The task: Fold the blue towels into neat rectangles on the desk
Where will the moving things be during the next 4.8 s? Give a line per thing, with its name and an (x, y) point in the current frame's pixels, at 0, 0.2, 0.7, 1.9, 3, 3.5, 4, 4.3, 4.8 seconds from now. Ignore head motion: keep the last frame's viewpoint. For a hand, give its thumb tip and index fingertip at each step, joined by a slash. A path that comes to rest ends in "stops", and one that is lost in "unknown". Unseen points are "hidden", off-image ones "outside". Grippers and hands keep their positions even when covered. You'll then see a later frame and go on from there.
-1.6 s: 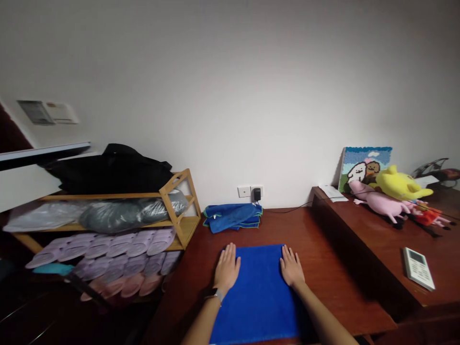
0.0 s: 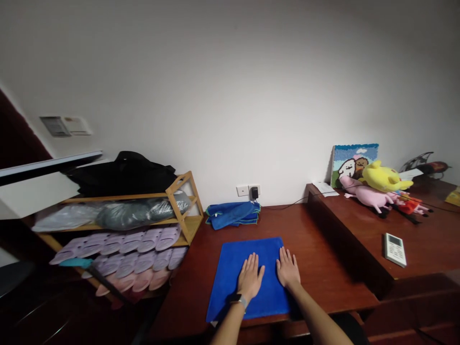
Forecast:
left hand: (263, 267)/(258, 255) (238, 273)/(233, 261) (271, 281)/(270, 267) (285, 297)/(281, 277) (241, 297)/(238, 278) (257, 299)/(254, 279) (227, 307)/(222, 287) (226, 302)/(221, 285) (281, 279)/(275, 266)
right hand: (278, 260)/(280, 249) (278, 259)/(280, 249) (281, 278)/(283, 264) (283, 293)/(283, 276) (284, 291)/(285, 275) (285, 291)/(286, 275) (285, 286)/(284, 272) (281, 275)/(283, 261) (282, 277)/(282, 262)

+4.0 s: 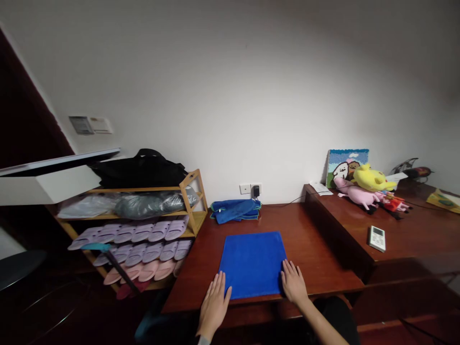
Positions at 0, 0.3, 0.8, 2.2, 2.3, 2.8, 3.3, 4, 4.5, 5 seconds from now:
left hand: (230, 287)/(225, 271) (230, 283)/(224, 269) (278, 265)/(274, 254) (274, 257)/(272, 248) (264, 258)/(261, 248) (232, 261)/(229, 251) (247, 254)/(245, 243) (240, 244)/(236, 236) (261, 252)/(260, 240) (226, 262)/(224, 251)
right hand: (282, 270)/(282, 259) (278, 262)/(280, 251) (279, 263)/(280, 251) (278, 254)/(279, 244) (278, 253)/(280, 243) (277, 244)/(279, 237) stops

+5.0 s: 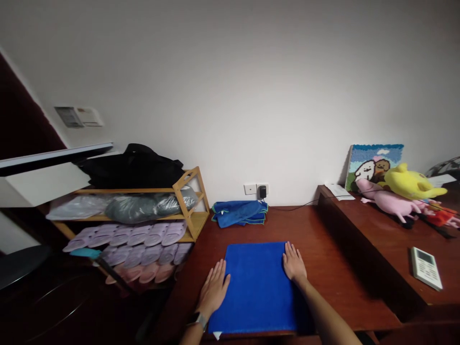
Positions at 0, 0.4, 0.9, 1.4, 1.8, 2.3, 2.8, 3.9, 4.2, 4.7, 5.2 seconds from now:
small square royal blue towel: (257, 285) (257, 285) (259, 285) (291, 264) (298, 256) (300, 237) (302, 223) stops
long lighter blue towel: (239, 214) (239, 214) (239, 214) (239, 214) (239, 214) (239, 214) (239, 214) (238, 214) (237, 215) (249, 280) (275, 324)
left hand: (227, 276)/(225, 261) (206, 276)/(204, 264) (206, 276)/(204, 264) (206, 276)/(204, 264) (205, 276)/(204, 264) (205, 276)/(203, 265) (204, 280)/(203, 267) (204, 281)/(204, 268) (204, 280)/(203, 268) (207, 274)/(210, 266) (277, 289)/(277, 270)
right hand: (284, 254)/(286, 244) (284, 254)/(286, 243) (246, 298)/(256, 274) (284, 274)/(289, 256) (286, 271)/(291, 255) (289, 252)/(293, 240) (292, 235)/(296, 226) (254, 212)/(256, 211) (251, 209)/(251, 211) (261, 269)/(263, 260) (275, 287)/(271, 271)

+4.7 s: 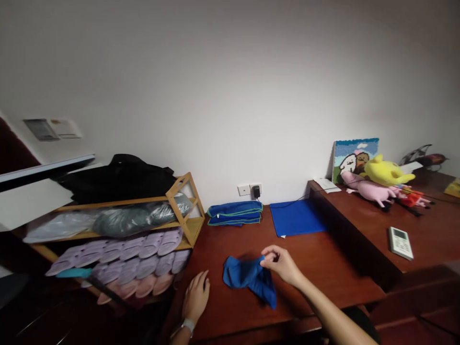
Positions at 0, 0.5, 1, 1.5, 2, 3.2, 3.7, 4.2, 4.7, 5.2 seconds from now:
long lighter blue towel: (251, 277) (278, 311) outside outside outside (285, 335) (266, 262) (267, 284) stops
left hand: (208, 279)/(210, 271) (277, 280)/(275, 264) (274, 286)/(274, 271) (266, 281)/(267, 269) (261, 289)/(272, 284) (169, 273)/(167, 268) (159, 290)/(162, 285) (184, 329)/(185, 330) (180, 334)/(181, 337) (199, 309)/(201, 291)
right hand: (260, 265)/(262, 257) (274, 277)/(270, 264) (292, 291)/(284, 276) (289, 312)/(283, 298) (274, 298)/(273, 285) (387, 246)/(391, 249) (366, 249)/(369, 253) (360, 293)/(367, 304) (359, 294)/(361, 306) (327, 273)/(326, 260)

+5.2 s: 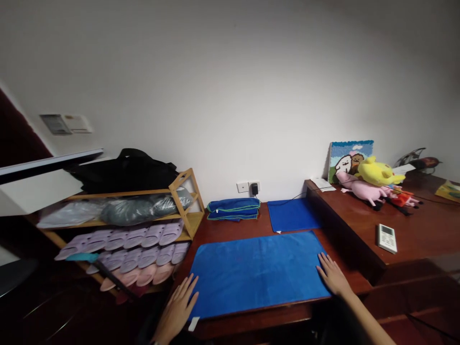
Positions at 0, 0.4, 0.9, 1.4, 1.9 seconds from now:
left hand: (196, 293)/(198, 278) (198, 282)/(200, 269) (214, 255)/(212, 244) stops
right hand: (317, 266)/(318, 254) (311, 259)/(312, 250) (257, 248)/(259, 238) (307, 240)/(312, 232) (307, 239)/(312, 232)

